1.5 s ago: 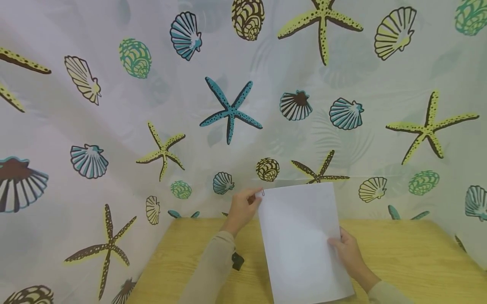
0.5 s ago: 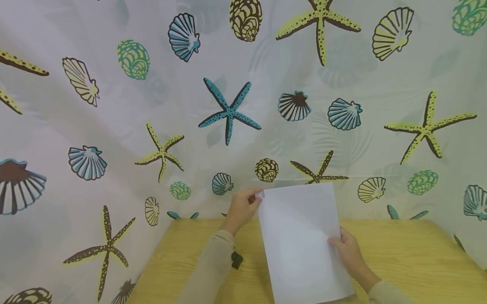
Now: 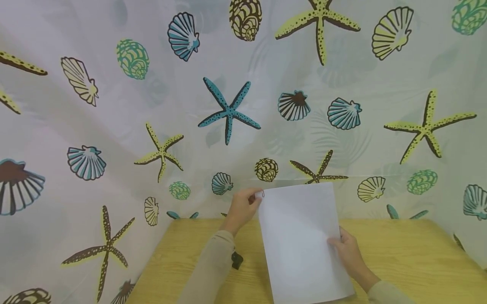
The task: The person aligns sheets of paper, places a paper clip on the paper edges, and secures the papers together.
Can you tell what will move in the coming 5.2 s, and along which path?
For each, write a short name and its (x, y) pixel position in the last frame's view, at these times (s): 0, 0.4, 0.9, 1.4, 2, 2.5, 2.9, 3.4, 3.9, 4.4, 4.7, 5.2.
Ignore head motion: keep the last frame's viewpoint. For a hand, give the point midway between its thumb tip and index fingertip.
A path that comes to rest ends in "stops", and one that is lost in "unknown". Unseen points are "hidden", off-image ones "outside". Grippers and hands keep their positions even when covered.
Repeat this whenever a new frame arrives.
stack of white paper sheets with a paper clip: (303, 241) (303, 241) (303, 240) (305, 233) (306, 229) (305, 226) (304, 226) (304, 225) (303, 225) (303, 226) stops
left hand: (262, 192) (261, 190) (267, 205) (271, 214) (274, 225) (274, 227) (276, 229) (275, 231) (276, 230) (276, 231) (275, 233) (274, 235)

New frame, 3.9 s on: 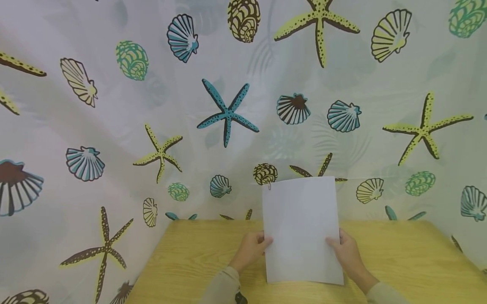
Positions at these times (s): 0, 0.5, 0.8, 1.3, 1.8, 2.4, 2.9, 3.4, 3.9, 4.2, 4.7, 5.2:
stack of white paper sheets with a paper clip: (301, 231) (301, 232) (301, 233) (301, 235) (300, 236) (299, 239) (300, 242) (300, 244) (299, 245) stops
left hand: (273, 235) (274, 236) (273, 238) (272, 239) (272, 239) (271, 241) (272, 242) (273, 243) (272, 244) (271, 244) (269, 248) (269, 249)
right hand: (327, 229) (327, 230) (326, 231) (325, 232) (325, 232) (325, 233) (325, 235) (324, 236) (324, 237) stops

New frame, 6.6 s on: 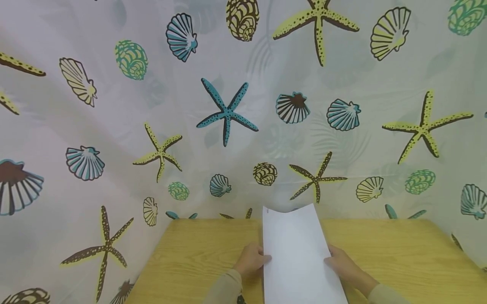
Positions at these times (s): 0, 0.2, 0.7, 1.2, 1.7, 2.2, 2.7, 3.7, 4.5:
stack of white paper sheets with a paper clip: (298, 255) (298, 255) (298, 258) (299, 262) (298, 264) stops
left hand: (268, 256) (268, 256) (269, 257) (269, 262) (268, 265) (267, 266) (266, 266) (265, 270) (264, 271)
right hand: (322, 247) (322, 248) (322, 250) (323, 254) (322, 258) (323, 261) (323, 261) (328, 266) (327, 267)

